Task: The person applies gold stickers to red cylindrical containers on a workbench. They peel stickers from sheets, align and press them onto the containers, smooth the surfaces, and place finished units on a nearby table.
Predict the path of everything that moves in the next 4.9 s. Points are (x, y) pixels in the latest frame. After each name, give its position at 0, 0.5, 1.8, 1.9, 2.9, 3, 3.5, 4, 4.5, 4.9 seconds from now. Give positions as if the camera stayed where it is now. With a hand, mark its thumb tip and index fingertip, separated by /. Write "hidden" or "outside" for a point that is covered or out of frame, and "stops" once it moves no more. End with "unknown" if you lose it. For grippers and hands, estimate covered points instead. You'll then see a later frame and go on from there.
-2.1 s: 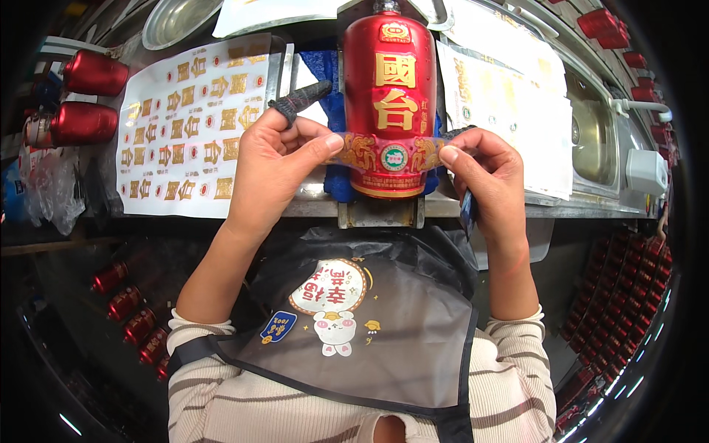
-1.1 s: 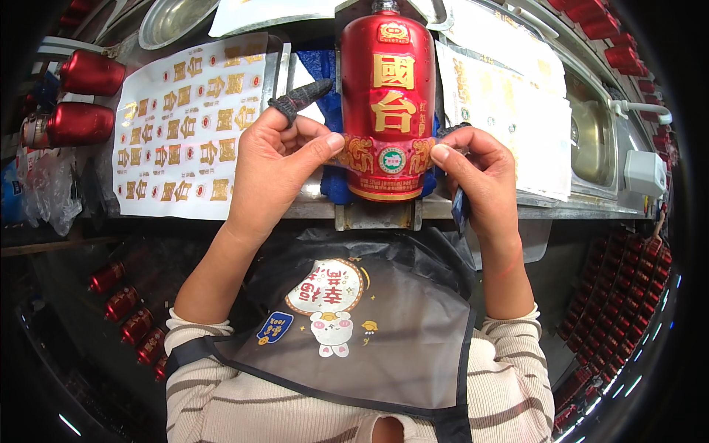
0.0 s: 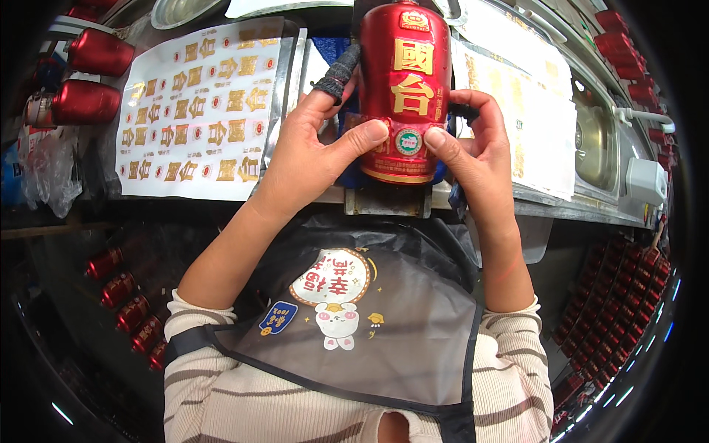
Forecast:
dark blue squeegee: (456, 198) (453, 195) hidden hidden (449, 212) (449, 214) hidden hidden hidden hidden
left hand: (387, 127)/(359, 64) (407, 136)/(374, 86) (382, 150)/(369, 93) (374, 143)/(363, 90) (382, 124)/(361, 79) (383, 123)/(361, 79) (385, 153)/(358, 82) (383, 154)/(354, 80) (379, 146)/(355, 78) (377, 151)/(359, 84)
right hand: (425, 130)/(450, 96) (424, 130)/(450, 95) (428, 160)/(450, 106) (433, 156)/(452, 105) (433, 143)/(450, 100) (433, 144)/(451, 101) (434, 153)/(448, 104) (423, 160)/(446, 105) (425, 161)/(444, 105) (427, 157)/(449, 104)

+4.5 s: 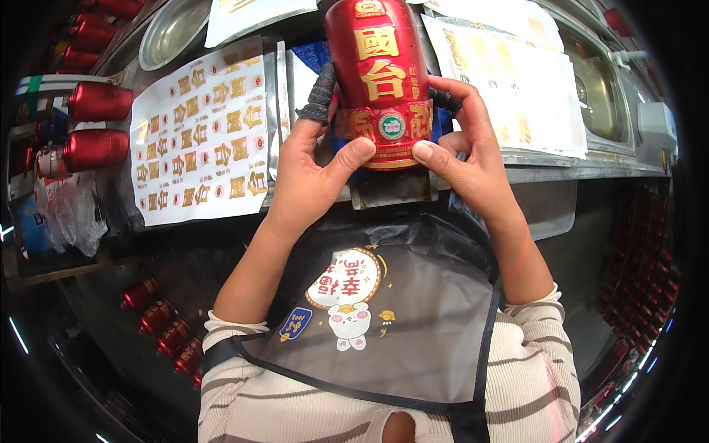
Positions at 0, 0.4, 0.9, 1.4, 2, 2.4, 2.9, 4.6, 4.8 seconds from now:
dark blue squeegee: hidden hidden hidden hidden hidden (461, 189) hidden (444, 183) (474, 156)
left hand: (370, 138)/(336, 77) (370, 144)/(342, 83) (369, 138)/(346, 85) (385, 147)/(351, 87) (390, 151)/(347, 76) (350, 133)/(322, 81) (376, 154)/(341, 80) (409, 172)/(395, 128) (406, 192)/(389, 158)
right hand: (419, 144)/(430, 84) (421, 140)/(434, 83) (420, 137)/(436, 81) (418, 143)/(436, 82) (427, 138)/(430, 85) (436, 128)/(436, 80) (418, 142)/(436, 81) (432, 184)/(432, 173) (463, 147)/(479, 123)

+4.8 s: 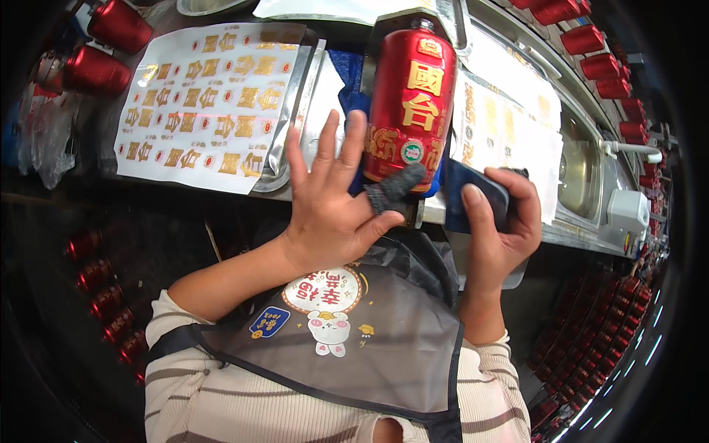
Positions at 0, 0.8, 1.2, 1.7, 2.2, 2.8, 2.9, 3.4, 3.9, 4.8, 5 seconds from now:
dark blue squeegee: (471, 197) (407, 240) (455, 223) (462, 178) (450, 187) (373, 190) (410, 201) (448, 153) (445, 180) (437, 208) (445, 210)
left hand: (398, 213)/(388, 180) (402, 193)/(387, 95) (414, 190)/(403, 80) (401, 152)/(376, 85) (397, 142)/(382, 79) (375, 111)/(369, 80) (387, 110)/(382, 88) (403, 141)/(390, 108) (365, 188)/(380, 97) (397, 133)/(374, 82) (399, 134)/(376, 83)
right hand: (463, 187)/(483, 172) (414, 227)/(405, 165) (467, 206)/(462, 191) (460, 181)/(484, 156) (435, 186)/(457, 167) (378, 214)/(345, 189) (407, 228)/(385, 201) (438, 168)/(429, 135) (436, 189)/(434, 161) (434, 156)/(440, 141) (433, 153)/(444, 137)

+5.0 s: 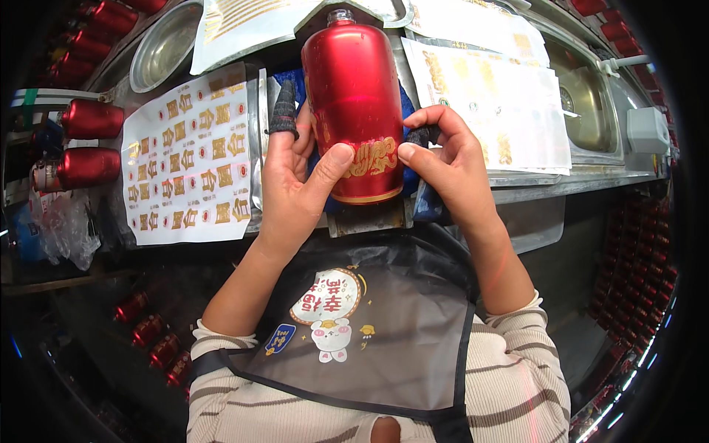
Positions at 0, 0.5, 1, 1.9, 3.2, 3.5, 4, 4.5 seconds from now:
gold dragon sticker strip with green emblem: (369, 157) (370, 158) (371, 158) (376, 159) (360, 156) (361, 156) (363, 157) (353, 168)
dark blue squeegee: (430, 202) (432, 189) (426, 195) (428, 210) (419, 213) (430, 205) (433, 190) (414, 172)
left hand: (347, 144)/(317, 96) (350, 148)/(318, 97) (350, 148)/(323, 102) (356, 143)/(332, 115) (384, 165)/(336, 129) (384, 164)/(332, 118) (369, 207)/(311, 113) (378, 192)/(310, 115)
right hand: (398, 147)/(408, 122) (399, 138)/(410, 123) (396, 152)/(409, 133) (402, 151)/(407, 147) (387, 155)/(410, 141) (390, 147)/(409, 134) (406, 136)/(415, 136) (410, 155)/(425, 137)

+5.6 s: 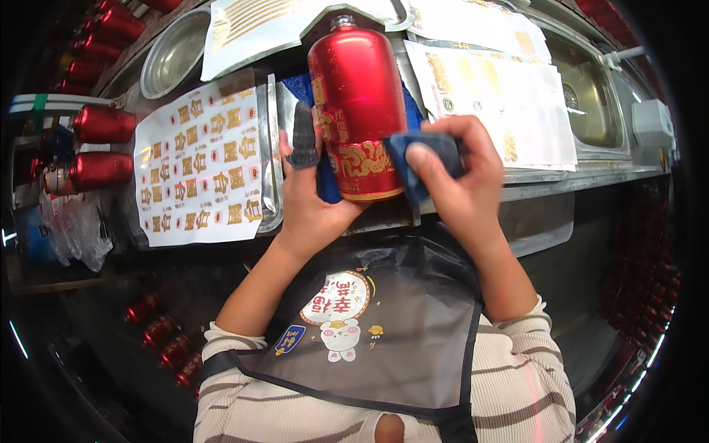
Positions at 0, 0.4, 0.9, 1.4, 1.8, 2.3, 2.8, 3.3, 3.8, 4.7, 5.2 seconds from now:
red bottle with gold characters: (359, 111) (360, 111) (379, 100) (371, 97) (369, 102) (369, 104) (368, 108) (365, 110) (367, 108) (372, 111) (373, 105)
gold dragon sticker strip with green emblem: (361, 158) (373, 160) hidden hidden hidden (390, 154) (380, 152) (378, 154) (390, 151) (379, 160) (379, 148)
dark blue squeegee: (421, 163) (448, 148) (432, 150) (446, 148) (442, 156) (434, 160) (424, 194) (429, 196) (388, 181) hidden hidden
left hand: (378, 194)/(332, 118) (377, 186)/(391, 144) (377, 177)/(388, 148) (381, 174)/(387, 142) (389, 177)/(384, 143) (379, 181)/(370, 145) (375, 181)/(330, 113) (379, 184)/(347, 108) (395, 175)/(353, 102) (375, 192)/(374, 152) (377, 206)/(360, 175)
right hand: (416, 149)/(430, 135) (445, 133)/(458, 122) (437, 149)/(442, 136) (430, 150)/(439, 142) (424, 152)/(432, 146) (413, 170)/(421, 134) (409, 197)/(417, 183) (414, 195)/(423, 180) (391, 206)/(368, 197) (406, 197)/(403, 179) (393, 209)/(377, 194)

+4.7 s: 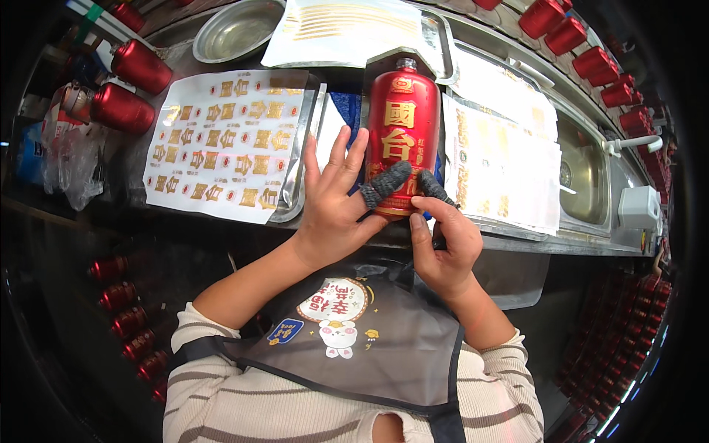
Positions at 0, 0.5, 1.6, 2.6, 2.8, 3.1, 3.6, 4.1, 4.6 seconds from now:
red bottle with gold characters: (402, 142) (405, 137) (368, 199) (212, 431) (211, 429) (210, 424) hidden hidden hidden
gold dragon sticker strip with green emblem: (397, 184) (400, 174) (401, 240) hidden hidden hidden hidden hidden hidden
left hand: (384, 211)/(396, 175) (381, 224)/(375, 193) (317, 111)/(317, 113) (205, 442)/outside (205, 439)/(210, 442) (199, 437)/(204, 442) (117, 331)/(110, 331) (97, 106)/(84, 130) (124, 93)/(103, 115)
right hand: (414, 219)/(417, 203) (399, 228)/(392, 210) (385, 274)/(396, 168) (328, 52)/(309, 25) (324, 58)/(312, 26) (368, 59)/(360, 28) (319, 227)/(297, 194) (479, 204)/(482, 178) (441, 170)/(437, 150)

